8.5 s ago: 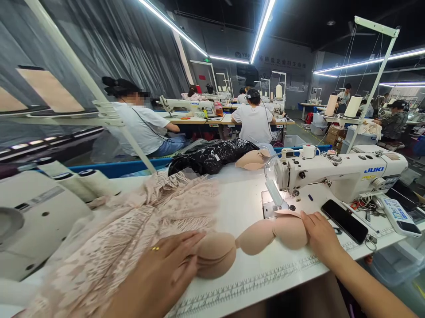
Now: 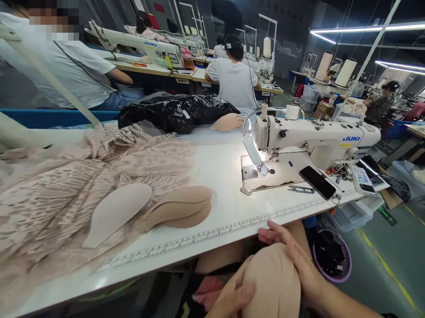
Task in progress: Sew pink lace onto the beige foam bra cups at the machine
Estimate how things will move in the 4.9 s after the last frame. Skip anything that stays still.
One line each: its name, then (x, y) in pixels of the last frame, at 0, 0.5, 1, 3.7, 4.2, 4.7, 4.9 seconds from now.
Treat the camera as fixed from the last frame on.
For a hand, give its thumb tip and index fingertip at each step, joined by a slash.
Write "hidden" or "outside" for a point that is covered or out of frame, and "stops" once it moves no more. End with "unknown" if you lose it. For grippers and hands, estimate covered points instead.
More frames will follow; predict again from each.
stack of beige foam bra cups: (271, 283) (267, 286) (263, 289) hidden hidden (245, 297) (245, 297)
white marking pen: hidden (325, 175) (310, 245) (294, 246) (297, 247) (291, 251) (286, 256)
right hand: (286, 245)/(268, 227) (324, 180)/(319, 175) (311, 229)/(303, 228) (291, 238)/(286, 254) (292, 242)/(287, 260) (287, 245)/(282, 263) (283, 250)/(279, 266)

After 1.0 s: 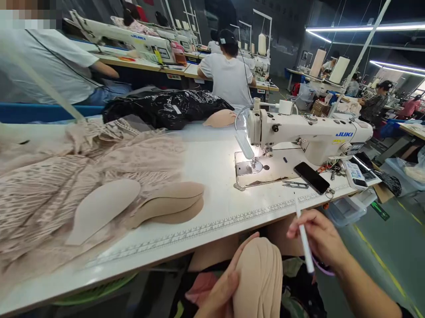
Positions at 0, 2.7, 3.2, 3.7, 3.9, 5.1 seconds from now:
stack of beige foam bra cups: (258, 279) hidden hidden (239, 287) stops
white marking pen: (303, 236) (288, 236) (290, 238) (285, 241) (280, 246) (278, 249)
right hand: (304, 220)/(298, 220) (285, 229)/(280, 245) (286, 233)/(281, 250) (281, 236)/(276, 253) (277, 240)/(272, 256) (269, 251)/(266, 265)

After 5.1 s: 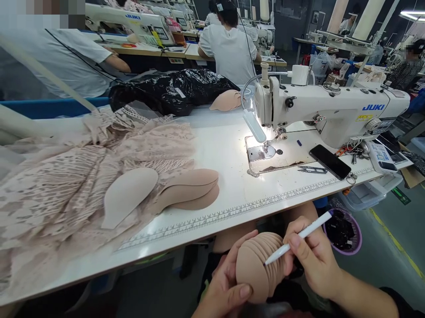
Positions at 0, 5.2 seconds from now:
stack of beige foam bra cups: (260, 266) (196, 156)
white marking pen: (299, 238) (300, 212)
left hand: (248, 287)/(254, 233) (203, 167)/(201, 150)
right hand: (290, 239)/(287, 252) (295, 208)/(291, 223)

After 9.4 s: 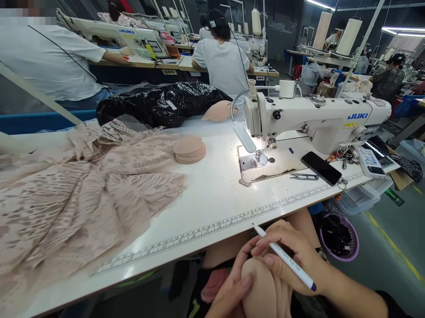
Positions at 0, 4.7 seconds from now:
stack of beige foam bra cups: (266, 290) (248, 272)
left hand: (242, 271)/(254, 236) (227, 273)/(241, 236)
right hand: (268, 258)/(258, 251) (279, 247)/(269, 257)

